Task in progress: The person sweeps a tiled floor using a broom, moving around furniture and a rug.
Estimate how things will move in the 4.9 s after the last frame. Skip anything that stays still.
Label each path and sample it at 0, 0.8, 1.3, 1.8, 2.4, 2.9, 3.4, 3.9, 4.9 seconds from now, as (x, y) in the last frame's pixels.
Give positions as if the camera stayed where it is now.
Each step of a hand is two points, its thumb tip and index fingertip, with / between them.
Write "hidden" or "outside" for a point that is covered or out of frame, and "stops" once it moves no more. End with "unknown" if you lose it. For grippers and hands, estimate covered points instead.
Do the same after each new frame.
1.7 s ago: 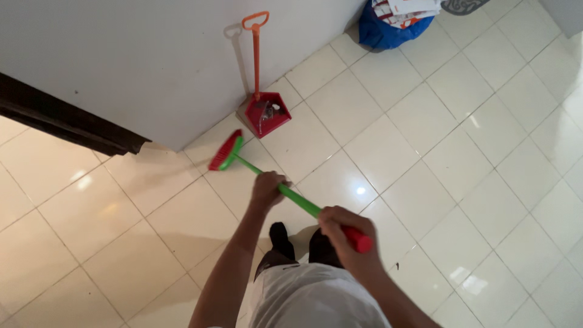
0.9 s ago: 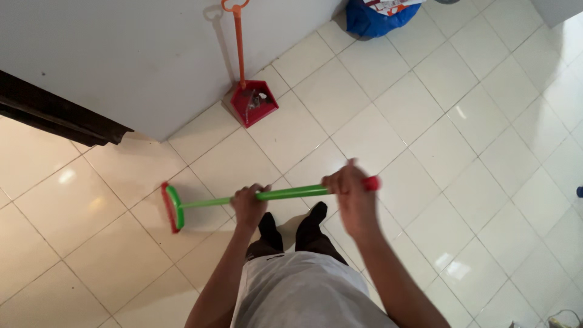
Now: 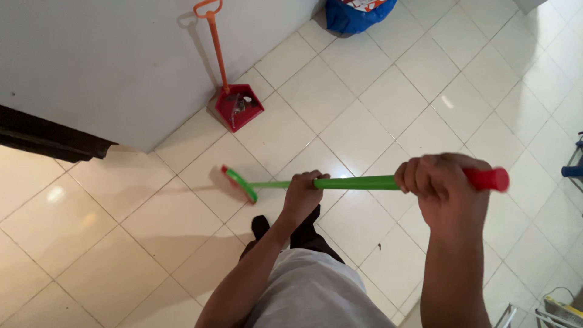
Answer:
green broom with red bristles: (320, 183) (348, 198) (362, 207) (428, 222) (504, 236) (478, 213) (475, 184) outside (549, 199)
left hand: (324, 179)/(328, 179) (349, 198)/(352, 201) (362, 193)/(350, 203) (407, 219)/(410, 214) (474, 224)/(463, 230) (450, 216)/(446, 213) (445, 181)/(430, 186) (546, 238)/(530, 243) (507, 195)/(494, 197)
right hand: (433, 165)/(449, 199) (436, 185)/(441, 180) (436, 249)/(479, 254) (491, 252)/(520, 256) outside (540, 228)/(561, 240) (579, 212)/outside outside outside

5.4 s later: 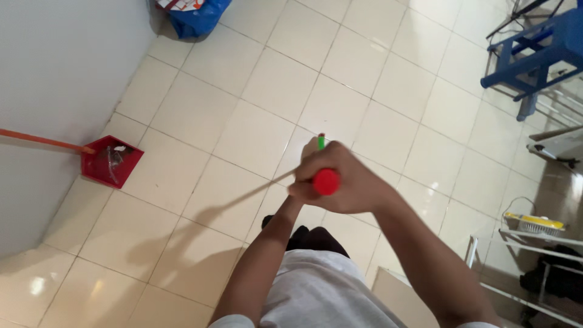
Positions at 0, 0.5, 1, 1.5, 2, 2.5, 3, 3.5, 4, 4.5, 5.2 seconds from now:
green broom with red bristles: (321, 169) (241, 141) (215, 130) (263, 129) (247, 175) (388, 194) (424, 213) (512, 232) (527, 265) (467, 216) outside
left hand: (322, 166)/(332, 161) (255, 145)/(250, 140) (228, 127)/(228, 143) (286, 130)/(283, 126) (259, 163)/(256, 175) (396, 191)/(382, 198) (399, 213)/(395, 215) (464, 226)/(464, 220) (494, 271)/(499, 264) (430, 219)/(428, 216) (542, 251)/(540, 249)
right hand: (295, 190)/(318, 191) (248, 159)/(272, 143) (234, 108)/(260, 96) (253, 127)/(259, 128) (287, 188)/(294, 194) (413, 202)/(413, 211) (504, 245)/(530, 248) outside (577, 285)/outside (576, 270)/outside outside

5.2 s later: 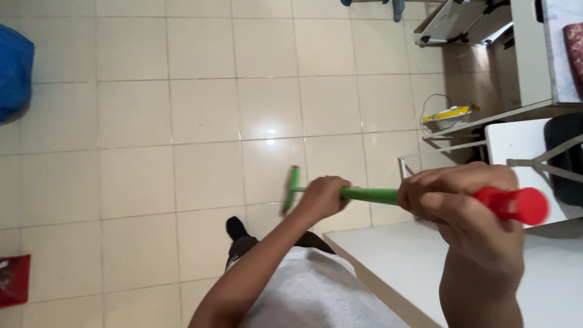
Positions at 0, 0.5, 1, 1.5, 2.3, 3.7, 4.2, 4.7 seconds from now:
green broom with red bristles: (348, 193) (375, 185) (324, 149) (436, 177) (341, 131) (338, 74) (426, 42) (489, 49)
left hand: (350, 197)/(349, 195) (371, 192)/(372, 187) (320, 149)/(313, 153) (424, 192)/(419, 190) (337, 140)/(328, 144) (326, 95)/(325, 93) (395, 74)/(394, 71) (476, 76)/(474, 76)
right hand: (443, 204)/(466, 225) (395, 208)/(421, 204) (399, 168)/(422, 177) (481, 167)/(484, 177) (389, 149)/(411, 154) (395, 52)/(417, 51) outside (498, 24)/(522, 27)

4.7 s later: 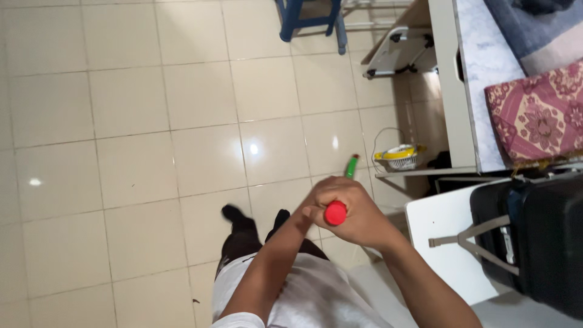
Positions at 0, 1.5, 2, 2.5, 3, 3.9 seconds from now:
green broom with red bristles: (342, 191) (366, 116) (383, 126) (333, 107) (463, 113) (323, 41)
left hand: (353, 194)/(355, 190) (368, 134)/(364, 136) (378, 142)/(372, 144) (321, 121)/(316, 124) (432, 141)/(433, 141) (318, 70)/(313, 70)
right hand: (306, 212)/(333, 216) (404, 96)/(438, 103) (427, 136)/(455, 129) (408, 107)/(429, 110) (575, 67)/outside (383, 7)/(407, 8)

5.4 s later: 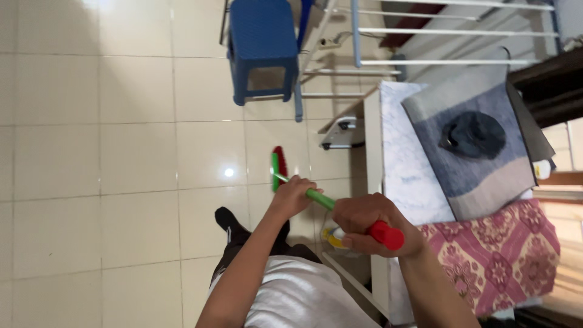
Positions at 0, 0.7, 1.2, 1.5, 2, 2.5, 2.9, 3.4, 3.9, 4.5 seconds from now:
green broom with red bristles: (312, 194) (150, 177) (155, 160) (123, 177) (122, 140) (257, 63) (216, 78) (90, 119) (14, 65) (57, 31)
left hand: (318, 195)/(314, 193) (179, 170)/(177, 174) (204, 157)/(201, 163) (166, 167)/(170, 169) (153, 144)/(157, 144) (279, 81)/(280, 81) (243, 88)/(237, 101) (127, 123)/(129, 135) (88, 73)/(98, 82) (116, 49)/(118, 55)
right hand: (343, 239)/(370, 237) (144, 194)/(176, 188) (76, 164)/(110, 168) (76, 188)/(107, 178) (129, 101)/(162, 104) (237, 15)/(262, 20) (201, 52)/(221, 49) (76, 85)/(95, 78) outside outside

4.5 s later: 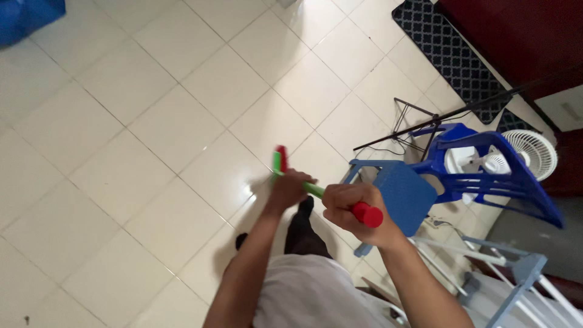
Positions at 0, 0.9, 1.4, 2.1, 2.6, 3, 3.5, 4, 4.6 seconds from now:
green broom with red bristles: (309, 188) (412, 124) (380, 124) (280, 88) (411, 68) (397, 67) (366, 58) (427, 36) (309, 19)
left hand: (315, 184)/(311, 184) (397, 134)/(389, 141) (372, 141)/(371, 137) (272, 106)/(277, 103) (402, 93)/(404, 92) (384, 91)/(380, 93) (349, 78)/(350, 76) (419, 62)/(419, 60) (309, 49)/(303, 58)
right hand: (328, 214)/(347, 217) (524, 110)/(542, 118) (411, 119)/(425, 121) (350, 66)/(338, 67) (444, 30)/(443, 33) (454, 41)/(478, 41) (447, 28)/(440, 31) (458, 3)/(458, 2) outside

